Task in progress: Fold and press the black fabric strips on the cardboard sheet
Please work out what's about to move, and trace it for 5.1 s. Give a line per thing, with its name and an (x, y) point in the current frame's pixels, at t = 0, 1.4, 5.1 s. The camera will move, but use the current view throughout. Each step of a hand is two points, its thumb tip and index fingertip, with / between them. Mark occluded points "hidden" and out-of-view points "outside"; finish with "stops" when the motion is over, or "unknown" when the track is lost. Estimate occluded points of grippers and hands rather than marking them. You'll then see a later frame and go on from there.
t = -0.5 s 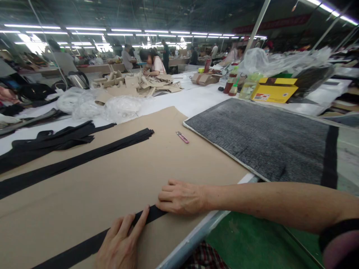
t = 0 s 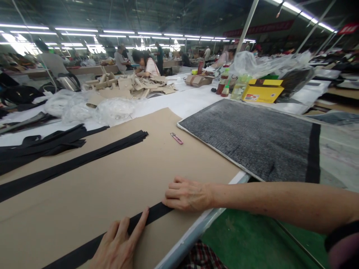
black fabric strip: (104, 241) (137, 225) hidden
left hand: (118, 240)/(146, 210) (153, 220)/(171, 198) unknown
right hand: (171, 204)/(170, 203) (203, 191)/(197, 190) (330, 202)/(313, 197)

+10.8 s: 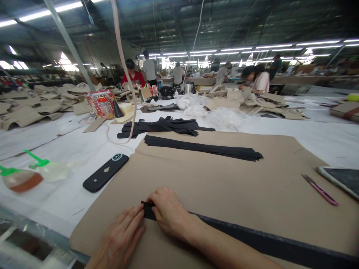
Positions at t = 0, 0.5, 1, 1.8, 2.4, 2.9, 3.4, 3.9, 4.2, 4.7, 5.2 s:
black fabric strip: (241, 234) (239, 231) (234, 228) (244, 234) (245, 233) (247, 234) (247, 235) (246, 238) (234, 236) (244, 239) (269, 247)
left hand: (140, 230)/(146, 213) (139, 228)/(145, 211) (137, 227)/(144, 209) (137, 225)/(146, 211) (141, 219)/(157, 206) (141, 218)/(162, 208) (139, 219)/(166, 210) (156, 217)/(178, 204) (205, 238)/(220, 223) (201, 237)/(231, 230) (255, 250)/(272, 237)
right hand: (155, 207)/(147, 205) (158, 210)/(148, 210) (154, 212)/(147, 209) (166, 214)/(163, 216) (176, 218)/(176, 218) (183, 220)/(182, 219) (208, 228)/(204, 228) (232, 237)/(229, 238) (233, 238)/(231, 237) (281, 250)/(273, 248) (312, 260)/(302, 258)

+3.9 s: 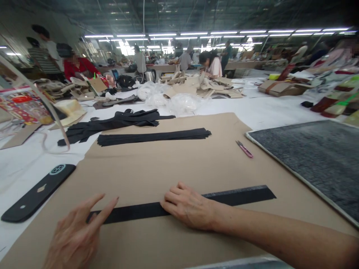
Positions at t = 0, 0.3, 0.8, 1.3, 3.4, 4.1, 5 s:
black fabric strip: (182, 205) (175, 207) (182, 206) (198, 205) (241, 202) (248, 203) (189, 215)
left hand: (97, 220)/(120, 198) (151, 219)/(164, 201) (148, 219)/(173, 203) (189, 212)/(201, 197) (221, 202)/(244, 198) unknown
right hand: (171, 209)/(170, 210) (171, 210)/(172, 209) (205, 204)/(203, 205) (224, 203)/(221, 203) (283, 201)/(271, 194) (292, 199)/(274, 186) (256, 219)/(245, 199)

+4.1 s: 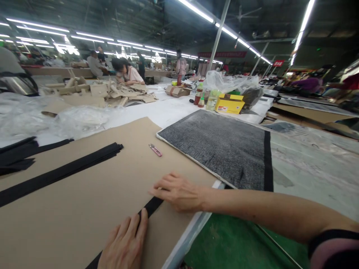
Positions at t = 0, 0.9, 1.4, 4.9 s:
black fabric strip: (135, 223) outside outside hidden
right hand: (170, 188)/(157, 184) (150, 229)/(136, 216) outside/(93, 258) (280, 204)/(268, 198)

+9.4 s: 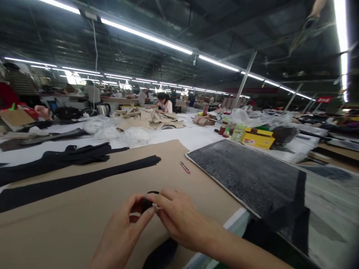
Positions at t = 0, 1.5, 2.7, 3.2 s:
black fabric strip: (162, 250) (147, 224) (127, 235) (153, 224)
right hand: (161, 212)/(145, 200) (159, 226)/(150, 224) (206, 214)/(201, 220) (210, 181)/(208, 183)

